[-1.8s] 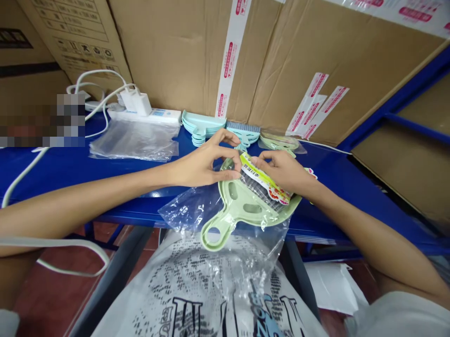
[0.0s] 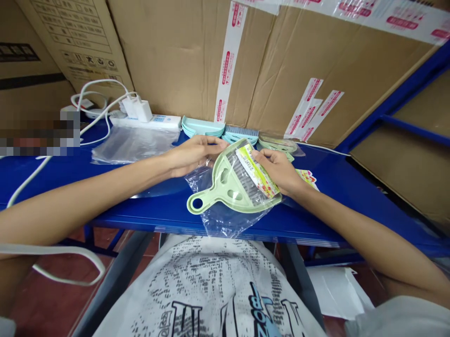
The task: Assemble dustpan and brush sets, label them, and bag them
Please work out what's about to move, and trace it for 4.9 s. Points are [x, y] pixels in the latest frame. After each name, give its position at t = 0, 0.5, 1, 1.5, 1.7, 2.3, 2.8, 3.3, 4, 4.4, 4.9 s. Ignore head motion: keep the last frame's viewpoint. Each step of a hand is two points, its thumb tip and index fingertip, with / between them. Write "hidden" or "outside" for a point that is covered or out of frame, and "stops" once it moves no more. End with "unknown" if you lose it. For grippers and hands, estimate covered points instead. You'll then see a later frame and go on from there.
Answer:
green dustpan and brush set with label: [240, 180] [254, 158] [248, 168] [243, 172] [242, 172] [244, 160] [236, 178] stops
clear plastic bag: [229, 204] [240, 174] [242, 176] [236, 177] [236, 177] [246, 166] [251, 184] stops
left hand: [228, 146]/[231, 148] [223, 146]/[220, 151] [217, 161]/[217, 147] [215, 161]/[216, 146] [214, 162]/[216, 146] [210, 147]/[211, 135] [206, 165]/[210, 163] [200, 171]/[202, 167] [215, 179]/[223, 171] stops
right hand: [250, 149]/[255, 163] [268, 133]/[270, 146] [266, 161]/[266, 142] [261, 182]/[258, 158] [260, 184]/[258, 158] [267, 155]/[272, 137] [275, 172]/[272, 154] [266, 174]/[269, 164] [262, 174]/[256, 173] [259, 176]/[266, 175] [258, 169]/[264, 172]

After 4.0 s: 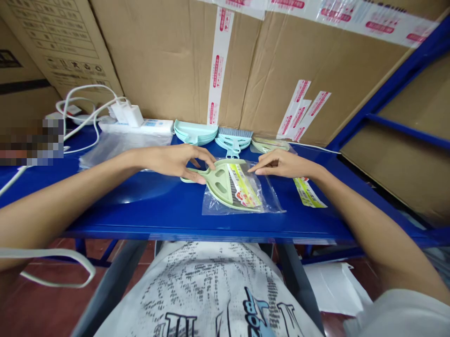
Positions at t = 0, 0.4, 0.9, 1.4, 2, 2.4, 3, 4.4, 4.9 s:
green dustpan and brush set with label: [229, 184] [230, 184] [230, 183] [229, 182] [229, 184] [229, 182] [229, 181] hidden [279, 144]
clear plastic bag: [242, 188] [243, 187] [243, 188] [242, 187] [242, 188] [242, 187] [244, 185] hidden [279, 142]
left hand: [208, 182]/[216, 174] [209, 183]/[216, 174] [209, 184]/[215, 175] [207, 184]/[215, 173] [209, 184]/[218, 172] [208, 184]/[218, 171] [207, 187]/[216, 169] [215, 157]/[220, 147] [212, 160]/[219, 152]
right hand: [255, 175]/[250, 175] [253, 177]/[260, 176] [251, 170]/[257, 173] [256, 177]/[244, 174] [250, 192]/[236, 178] unknown

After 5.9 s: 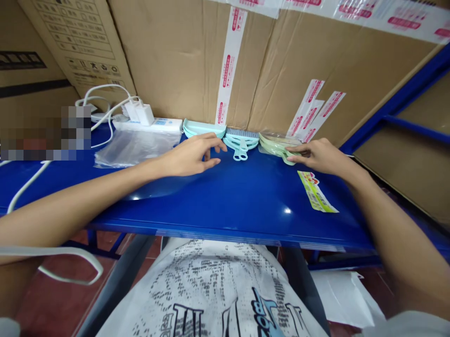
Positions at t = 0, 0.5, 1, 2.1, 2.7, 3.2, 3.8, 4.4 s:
light blue dustpan: [205, 127] [205, 127] [205, 127] [207, 130] [229, 107] [231, 170] [205, 184] [197, 183]
light blue dustpan: hidden hidden hidden hidden [229, 118] [250, 188] [263, 188] [265, 185]
left hand: [219, 160]/[225, 153] [215, 154]/[219, 148] [214, 156]/[219, 150] [202, 138]/[197, 137] [225, 142]/[208, 144] [240, 199]/[242, 187] [225, 171]/[220, 172] [210, 175]/[215, 172]
right hand: [287, 158]/[284, 153] [281, 162]/[280, 149] [281, 160]/[282, 147] [289, 144]/[289, 139] [279, 152]/[287, 119] [266, 179]/[249, 169] [297, 184]/[260, 180] [269, 184]/[259, 174]

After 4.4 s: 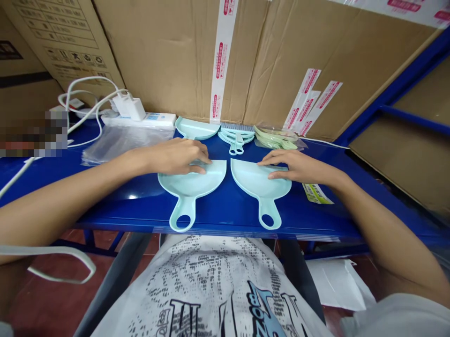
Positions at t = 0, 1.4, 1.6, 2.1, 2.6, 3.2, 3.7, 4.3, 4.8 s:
light blue hand brush: [236, 133] [236, 133] [236, 133] [236, 133] [230, 130] [242, 83] [206, 117] [208, 128] [203, 120]
light blue hand brush: hidden hidden hidden hidden hidden [251, 89] [250, 132] [264, 136] hidden
left hand: [205, 170]/[210, 167] [194, 147]/[197, 144] [197, 146]/[198, 143] [196, 145]/[200, 143] [195, 145]/[199, 143] [197, 145]/[200, 142] [172, 74]/[195, 103] [210, 128]/[204, 125] [204, 115]/[196, 113]
right hand: [265, 178]/[254, 168] [266, 164]/[258, 160] [267, 162]/[258, 158] [247, 154]/[235, 145] [239, 133]/[233, 130] [262, 53]/[264, 51] [235, 75]/[235, 67] [275, 91]/[272, 90] unknown

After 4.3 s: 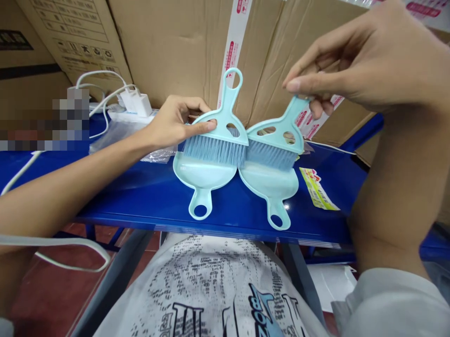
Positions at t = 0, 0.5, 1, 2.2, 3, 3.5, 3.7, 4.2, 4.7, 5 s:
light blue hand brush: [219, 129] [214, 120] [212, 117] [209, 116] [219, 135] [211, 155] [207, 166] [203, 145] [208, 163] [208, 170]
light blue hand brush: [275, 139] hidden hidden [266, 180] [258, 176] [267, 182] stops
left hand: [220, 128]/[214, 125] [215, 116]/[205, 113] [213, 112]/[201, 110] [213, 109]/[204, 110] [219, 133]/[212, 128] unknown

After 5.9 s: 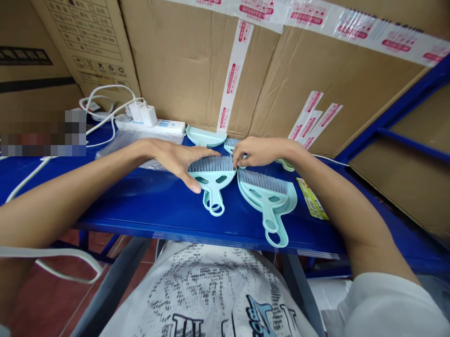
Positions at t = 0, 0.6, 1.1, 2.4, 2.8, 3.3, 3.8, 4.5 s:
light blue dustpan: [210, 182] [211, 180] [212, 176] [219, 150] [218, 150] [217, 152] [222, 141] [218, 130]
light blue hand brush: [212, 176] [212, 175] [213, 171] [219, 140] [217, 141] [215, 142] [220, 128] [219, 121]
left hand: [198, 193]/[220, 155] [203, 190]/[211, 173] [201, 190]/[207, 172] [208, 158]/[199, 154] [211, 160]/[204, 155] [211, 161]/[201, 157] [219, 150]/[213, 135] [214, 131]/[202, 127]
right hand: [240, 163]/[235, 169] [231, 177]/[230, 185] unknown

